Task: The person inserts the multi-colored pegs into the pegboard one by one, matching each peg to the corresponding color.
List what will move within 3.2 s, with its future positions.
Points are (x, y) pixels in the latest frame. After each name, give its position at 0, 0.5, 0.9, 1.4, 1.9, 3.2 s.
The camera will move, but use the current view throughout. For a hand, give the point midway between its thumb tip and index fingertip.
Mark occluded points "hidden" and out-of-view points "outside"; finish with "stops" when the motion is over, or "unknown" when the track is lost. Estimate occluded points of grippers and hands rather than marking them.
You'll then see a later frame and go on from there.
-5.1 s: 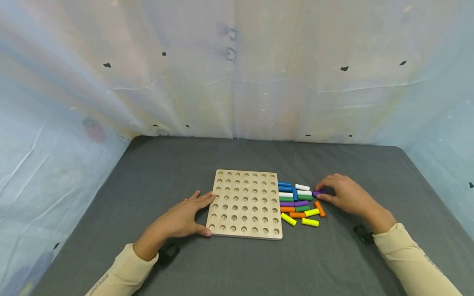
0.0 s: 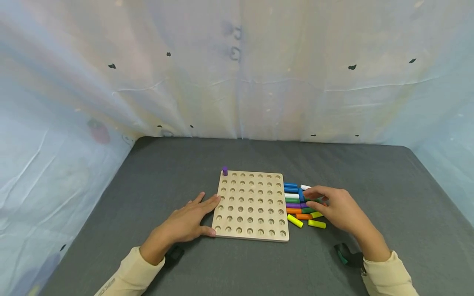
purple peg: (304, 206) (308, 205) (310, 205) (313, 206) (315, 204) (292, 182)
right hand: (302, 201) (305, 201) (310, 205) (310, 208) (310, 206) (290, 186)

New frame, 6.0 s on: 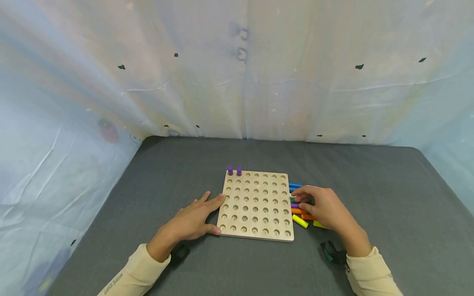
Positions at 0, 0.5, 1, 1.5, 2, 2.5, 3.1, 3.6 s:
purple peg: (295, 206) (299, 205) (305, 205) (318, 205) (322, 206) (320, 199) (311, 189) (297, 182)
right hand: (294, 202) (299, 203) (304, 205) (317, 206) (318, 211) (317, 201) (307, 194) (295, 186)

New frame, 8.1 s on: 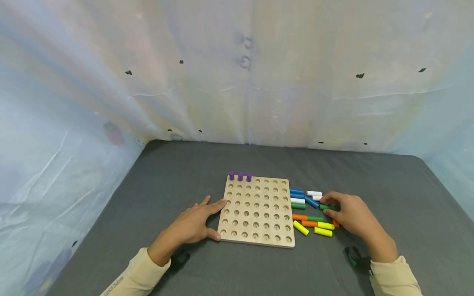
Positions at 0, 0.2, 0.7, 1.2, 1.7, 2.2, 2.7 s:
green peg: (327, 207) (326, 206) (324, 199) (324, 198) (324, 201) (325, 197) (289, 181)
right hand: (320, 211) (320, 210) (319, 200) (320, 202) (320, 205) (320, 200) (289, 183)

